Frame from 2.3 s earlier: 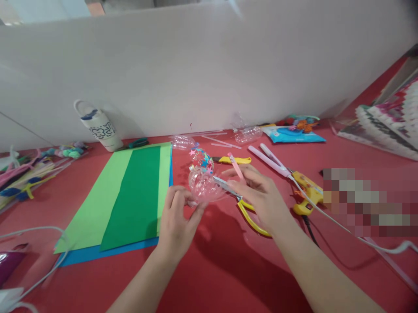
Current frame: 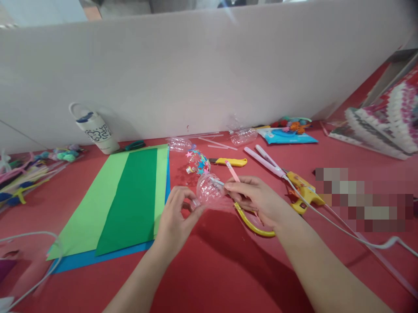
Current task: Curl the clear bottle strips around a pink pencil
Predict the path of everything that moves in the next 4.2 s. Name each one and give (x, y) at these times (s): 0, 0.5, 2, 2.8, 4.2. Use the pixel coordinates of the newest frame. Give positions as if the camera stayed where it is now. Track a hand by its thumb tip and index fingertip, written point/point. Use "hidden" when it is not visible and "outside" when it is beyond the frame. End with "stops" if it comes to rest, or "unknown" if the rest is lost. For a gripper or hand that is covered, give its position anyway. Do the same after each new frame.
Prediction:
pink pencil: (235, 177) (234, 178) (230, 178) (229, 179) (224, 181)
clear bottle top cut into strips: (208, 190) (204, 188) (202, 188) (201, 187) (199, 185)
left hand: (200, 205)/(196, 203) (197, 202)/(192, 201) (195, 200)/(191, 200) stops
right hand: (224, 185)/(235, 198) (223, 191)/(228, 192) (222, 192)/(219, 189) (221, 190)/(217, 188) (217, 192)/(214, 184)

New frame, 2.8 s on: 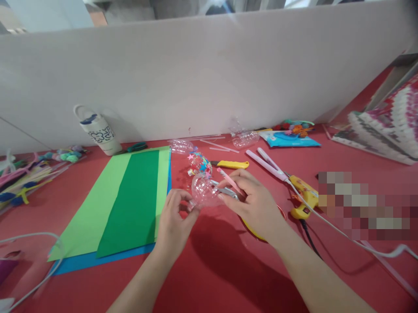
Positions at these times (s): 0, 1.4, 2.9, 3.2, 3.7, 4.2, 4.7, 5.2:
pink pencil: (231, 183) (226, 184) (232, 189) (227, 194) (202, 193) (194, 201) (190, 200) (196, 201)
clear bottle top cut into strips: (202, 190) (201, 188) (208, 200) (204, 205) (203, 210) (201, 208) (196, 204) (203, 209)
left hand: (197, 203)/(192, 202) (194, 204)/(191, 203) (199, 207)/(193, 214) (209, 212)/(207, 211) (204, 207)/(204, 213) (204, 205)/(203, 211) (201, 205)/(201, 210) (203, 208)/(206, 211)
right hand: (223, 194)/(219, 191) (219, 195)/(216, 187) (219, 192)/(218, 201) (212, 200)/(212, 207) (212, 203)/(207, 203) (212, 207)/(205, 207) (209, 207)/(202, 210) (207, 205)/(204, 206)

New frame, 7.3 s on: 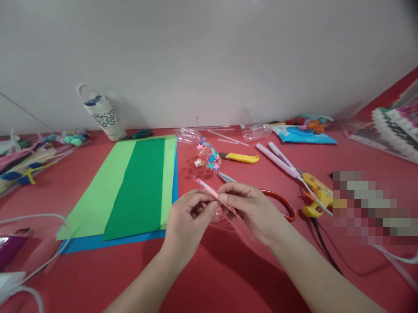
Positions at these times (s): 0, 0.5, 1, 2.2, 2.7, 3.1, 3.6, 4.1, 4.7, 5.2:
clear bottle top cut into strips: (216, 209) (215, 208) (212, 201) (213, 201) (216, 207) (215, 208) (217, 212) (215, 208) (218, 209) (216, 211)
left hand: (215, 202)/(218, 208) (213, 202)/(213, 207) (212, 202)/(212, 207) (213, 201)/(213, 205) (212, 200)/(213, 203) (209, 200)/(211, 204) (211, 198)/(211, 203) (212, 199)/(210, 204) (213, 200)/(213, 204) (214, 198)/(214, 202)
right hand: (218, 196)/(220, 201) (216, 196)/(217, 202) (217, 196)/(216, 203) (218, 196)/(215, 205) (218, 195)/(214, 203) (216, 196)/(212, 203) (218, 195)/(215, 203) (217, 198)/(215, 206) (218, 194)/(221, 210) (218, 193)/(219, 211)

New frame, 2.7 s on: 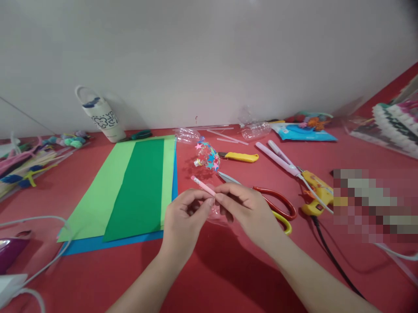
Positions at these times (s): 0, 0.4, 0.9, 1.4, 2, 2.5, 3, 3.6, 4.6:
right hand: (216, 194)/(213, 202) (215, 196)/(211, 203) (217, 194)/(213, 203) (216, 197)/(214, 205) (216, 193)/(220, 210) (216, 192)/(218, 211) (216, 194)/(218, 212) (218, 193)/(224, 214) (215, 202)/(225, 205)

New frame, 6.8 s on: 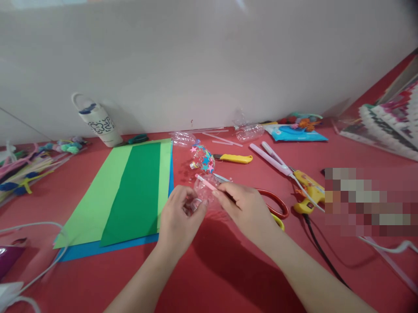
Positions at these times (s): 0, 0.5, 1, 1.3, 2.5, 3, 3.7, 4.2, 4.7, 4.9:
pink pencil: (209, 184) (212, 184) (210, 184) (211, 184) (224, 177) (256, 164) (250, 179) (249, 174) stops
clear bottle top cut into strips: (206, 191) (206, 191) (205, 189) (206, 191) (204, 185) (205, 182) stops
right hand: (216, 190)/(224, 204) (217, 191)/(230, 206) (217, 190)/(228, 207) (219, 191)/(227, 206) (222, 190)/(223, 184) (240, 177)/(241, 177) (230, 185)/(230, 188) stops

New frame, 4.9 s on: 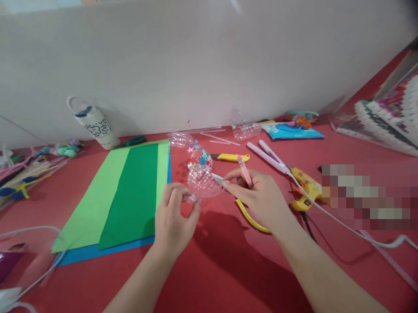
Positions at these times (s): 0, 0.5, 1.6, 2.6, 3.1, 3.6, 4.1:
pink pencil: (246, 173) (241, 175) (238, 177) (255, 166) (247, 175) (236, 176) (228, 184)
clear bottle top cut into strips: (201, 182) (198, 180) (197, 182) (201, 184) (202, 187) (209, 197) (204, 201)
left hand: (194, 199)/(192, 199) (193, 198)/(190, 199) (196, 200)/(192, 202) (200, 200)/(191, 201) (202, 202)/(193, 203) (200, 205)/(197, 210) (212, 205)/(210, 208)
right hand: (225, 185)/(227, 187) (228, 190)/(230, 193) (230, 191)/(229, 192) (233, 175)/(231, 178) (230, 179)/(228, 185) (220, 186)/(218, 193) (211, 195)/(210, 201)

